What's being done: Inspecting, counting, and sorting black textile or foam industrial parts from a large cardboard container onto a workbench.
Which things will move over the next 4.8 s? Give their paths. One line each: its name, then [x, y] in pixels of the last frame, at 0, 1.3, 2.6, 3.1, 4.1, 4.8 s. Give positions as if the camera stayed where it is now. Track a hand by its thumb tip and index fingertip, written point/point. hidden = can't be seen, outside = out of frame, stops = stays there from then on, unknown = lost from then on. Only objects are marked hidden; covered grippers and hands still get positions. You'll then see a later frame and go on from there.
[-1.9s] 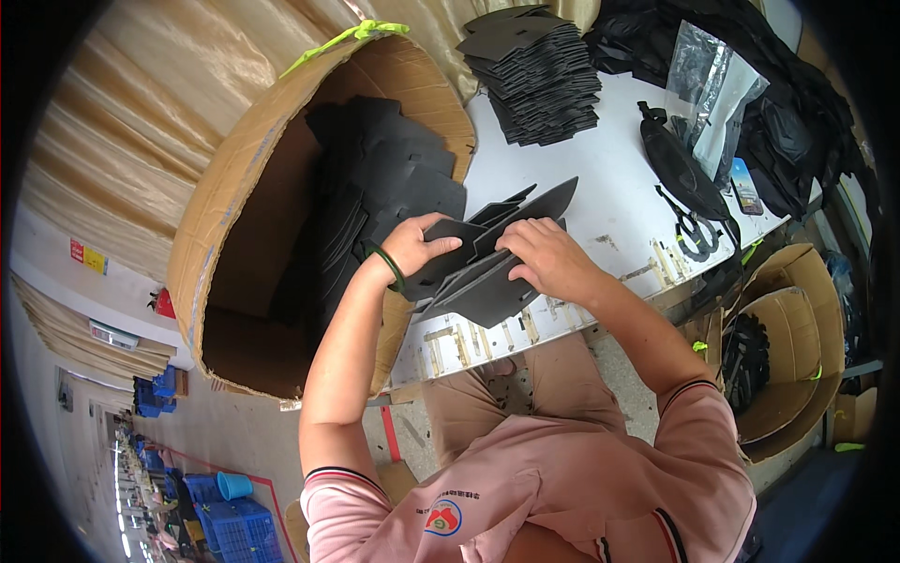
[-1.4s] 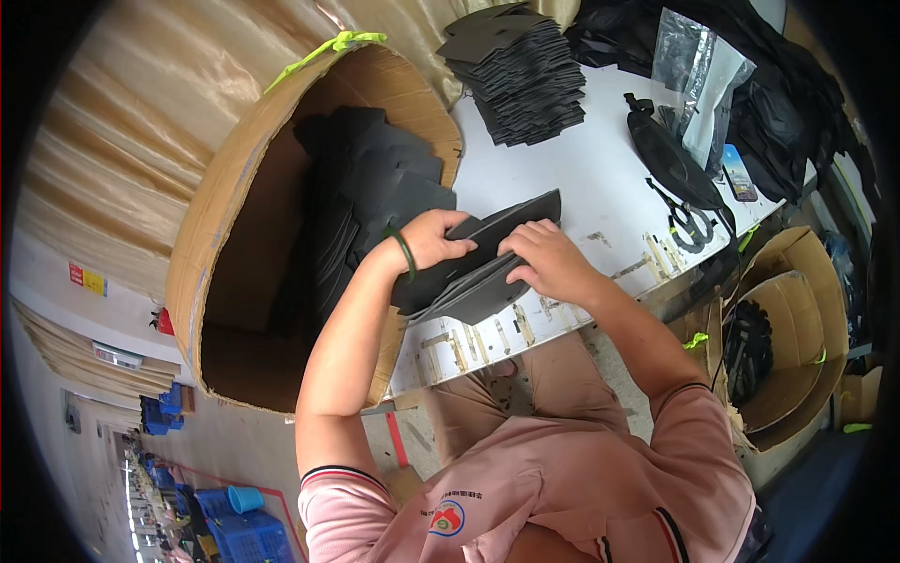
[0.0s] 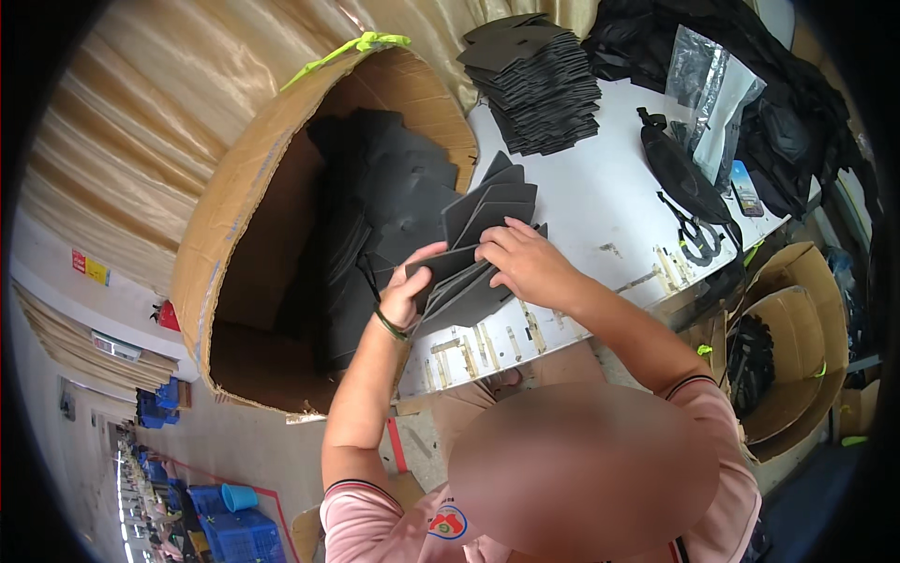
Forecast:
bunch of black foam panels: [475, 253] [501, 227] [499, 226] [516, 240] [546, 232] [588, 238]
left hand: [423, 262]/[446, 246] [454, 225]/[458, 214] [440, 226]/[448, 216] [463, 302]/[456, 249] [535, 284]/[502, 257] [569, 312]/[531, 266]
right hand: [498, 281]/[487, 259] [539, 249]/[524, 225] [545, 257]/[521, 226] [546, 242]/[510, 192] [578, 202]/[576, 200] [658, 209]/[647, 208]

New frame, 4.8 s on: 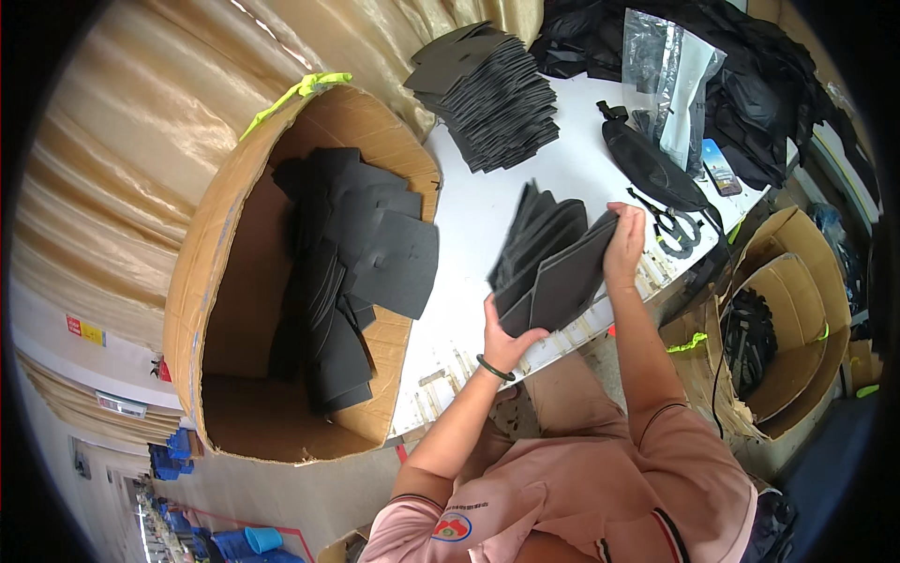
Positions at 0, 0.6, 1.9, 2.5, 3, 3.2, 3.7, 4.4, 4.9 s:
bunch of black foam panels: [551, 260] [544, 264] [528, 209] [541, 232] stops
black foam panel: [394, 263] [394, 263] [394, 263] [391, 271] [388, 326] [391, 299] [466, 228] stops
bunch of black foam panels: [342, 366] [342, 366] [342, 366] [342, 366] [342, 366] [342, 366] [349, 361] [349, 348] [348, 335]
left hand: [548, 330]/[503, 289] [533, 328]/[498, 292] [493, 215]/[493, 217] [402, 298]/[394, 307] [419, 335]/[417, 323] [401, 359]/[386, 351] [329, 387]/[339, 389] [329, 377]/[339, 376] [327, 370]/[332, 370]
right hand: [628, 210]/[616, 211] [581, 224]/[581, 213] [601, 257]/[599, 253] [601, 257]/[599, 256] [504, 281]/[484, 283] [495, 264]/[487, 252] [564, 218]/[582, 190] [567, 270]/[566, 265] [566, 268]/[564, 266]

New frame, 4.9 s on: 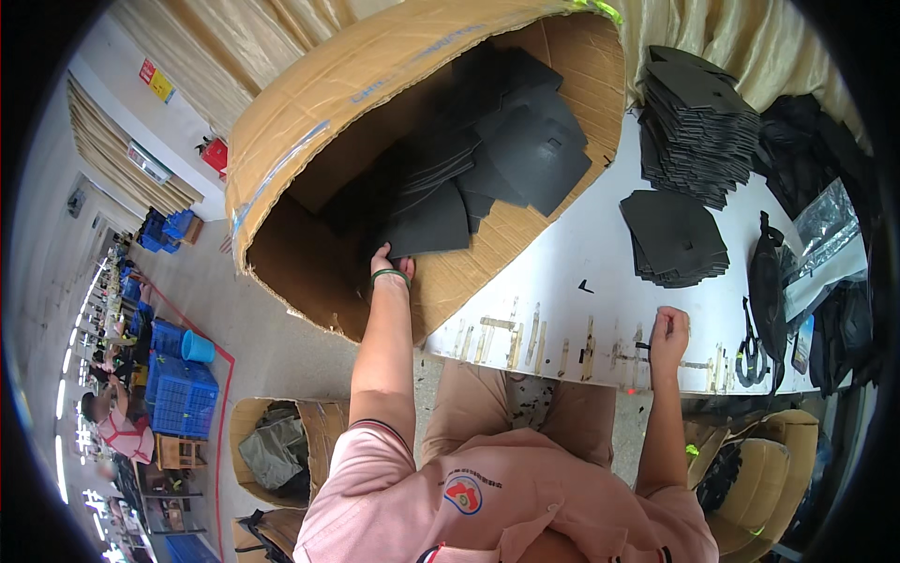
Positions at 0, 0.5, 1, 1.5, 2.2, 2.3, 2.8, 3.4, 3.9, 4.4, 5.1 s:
bunch of black foam panels: [426, 225] [493, 277] [520, 304] [519, 308] [510, 294] [529, 279] [566, 313] [602, 232] [672, 224] stops
black foam panel: hidden [497, 274] [521, 306] [643, 255] [681, 232] [681, 232] [681, 232] [681, 232] hidden hidden hidden
bunch of black foam panels: hidden hidden hidden hidden hidden hidden hidden hidden [445, 174] [418, 172] [437, 169]
left hand: [385, 244]/[389, 247] [478, 319]/[480, 316] [504, 361]/[506, 347] [489, 355]/[505, 350] [487, 339]/[481, 323] [486, 331]/[476, 308] [526, 346]/[511, 286] [558, 246]/[562, 229] [507, 195]/[513, 203] [400, 191]/[406, 192] [413, 197]/[414, 196]
right hand: [662, 316]/[663, 313] [585, 342]/[593, 323] [582, 335]/[587, 334] [690, 297]/[695, 296] [548, 330]/[561, 296] [586, 307]/[626, 254] [603, 341]/[647, 280] [647, 333]/[674, 309] [658, 342]/[661, 331] [658, 342]/[658, 340] [659, 345]/[658, 345]

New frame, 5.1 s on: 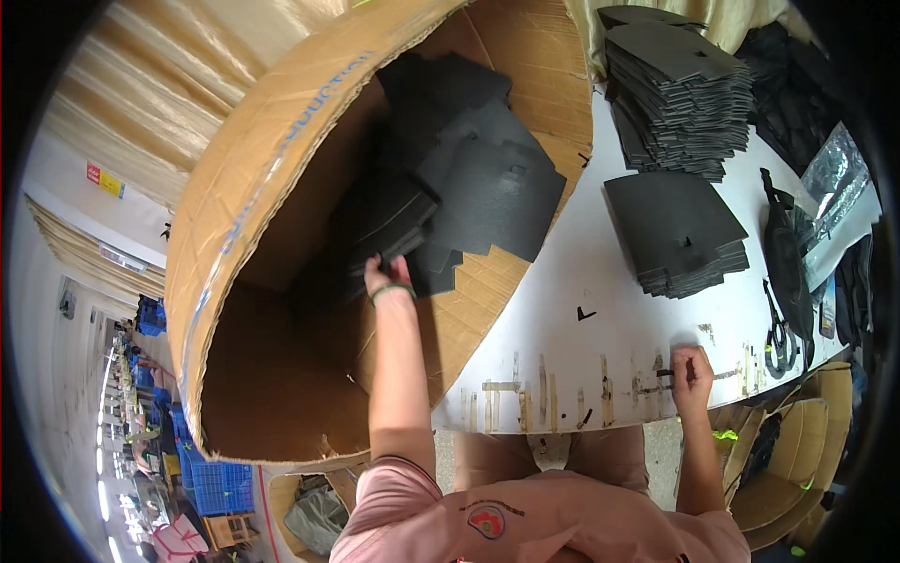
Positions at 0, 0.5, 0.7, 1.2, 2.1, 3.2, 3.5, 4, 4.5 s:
bunch of black foam panels: [387, 222] [474, 322] [534, 350] [565, 377] [701, 232] hidden hidden hidden hidden
black foam panel: hidden hidden hidden [523, 320] [524, 270] [677, 192] stops
bunch of black foam panels: [495, 193] [495, 193] [495, 193] [495, 193] hidden [488, 192] [495, 187] [481, 175] [532, 348]
left hand: [372, 256]/[373, 254] [471, 363]/[465, 360] [502, 388]/[491, 360] [479, 376]/[489, 350] [482, 345]/[494, 318] [431, 227]/[453, 246] [457, 187]/[475, 200] [439, 185]/[449, 187] [513, 376]/[496, 359]
right hand: [679, 357]/[677, 357] [660, 350]/[668, 331] [614, 359]/[650, 288] [607, 362]/[628, 317] [592, 409]/[587, 381] [670, 342]/[664, 331] [648, 362]/[642, 352] [648, 361]/[645, 353] [620, 383]/[628, 349]

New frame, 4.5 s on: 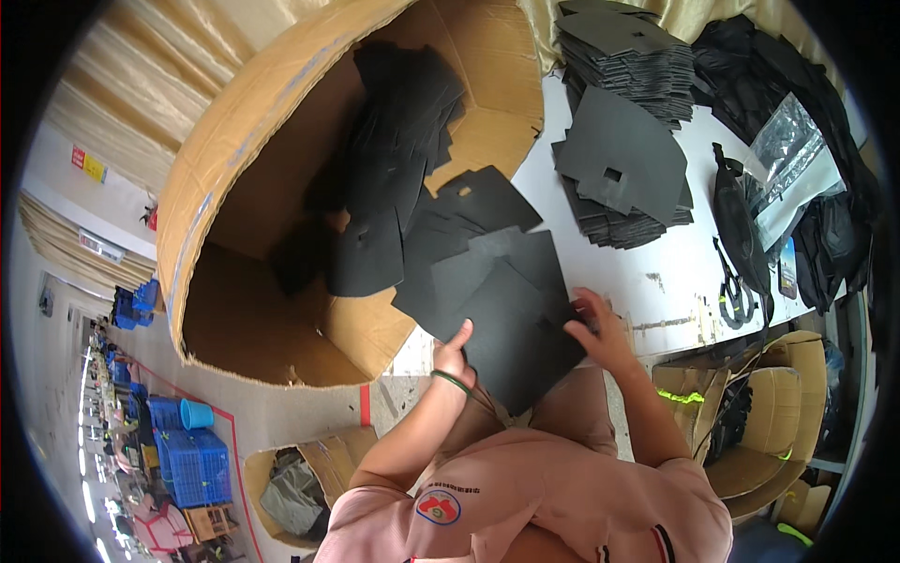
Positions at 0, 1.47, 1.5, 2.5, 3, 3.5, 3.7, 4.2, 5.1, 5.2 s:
bunch of black foam panels: [489, 289] [494, 277] [493, 275] [475, 307] [500, 280] [514, 295] [513, 292] [518, 291] [526, 311] [530, 314]
left hand: [474, 321]/[459, 310] [441, 319]/[447, 306] [438, 317]/[449, 306] [442, 333]/[452, 317] [468, 355]/[446, 310] [482, 345]/[470, 316] [484, 345]/[465, 304] [492, 344]/[463, 292] [461, 327]/[469, 278] [463, 313]/[475, 276]
right hand: [575, 326]/[581, 295] [553, 244]/[552, 232] [549, 239]/[549, 226] [544, 293]/[540, 287] [562, 304]/[576, 216] [575, 317]/[579, 269] [588, 292]/[591, 262] [583, 271]/[575, 233] [563, 337]/[586, 304] [563, 336]/[586, 304]

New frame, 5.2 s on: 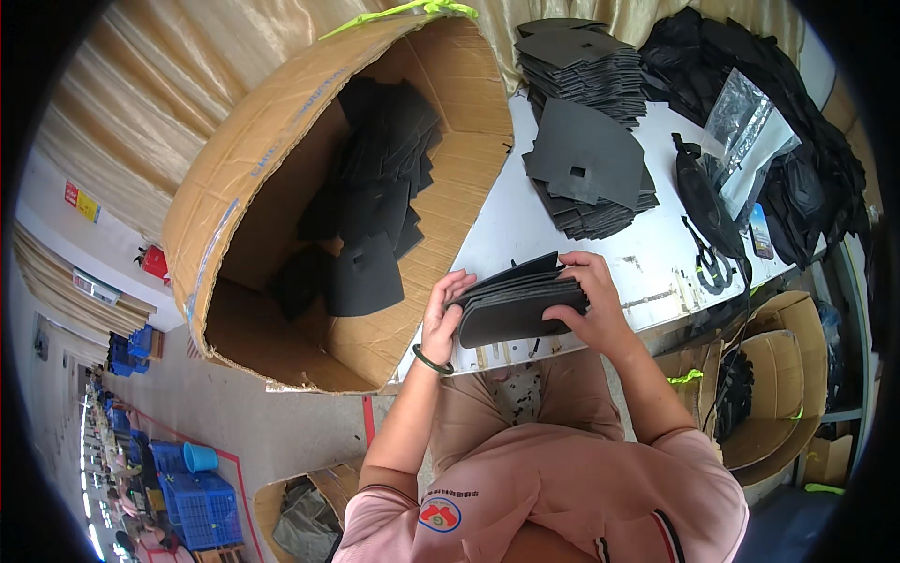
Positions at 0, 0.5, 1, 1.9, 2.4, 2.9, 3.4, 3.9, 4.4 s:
bunch of black foam panels: [517, 301] [516, 259] [510, 260] [506, 268] [547, 234] [515, 265] [507, 276] [540, 265] [532, 278]
left hand: [457, 305]/[465, 275] [420, 283]/[420, 269] [508, 310]/[489, 283] [466, 303]/[460, 288] [402, 305]/[400, 290] [432, 304]/[429, 283] [456, 239]/[457, 223] [497, 295]/[491, 245] [510, 291]/[509, 229]
right hand: [550, 313]/[565, 280] [587, 264]/[610, 246] [511, 300]/[528, 262] [533, 288]/[546, 252] [670, 233]/[661, 220] [594, 248]/[582, 234] [565, 249]/[555, 228] [579, 275]/[589, 232] [569, 283]/[592, 229]

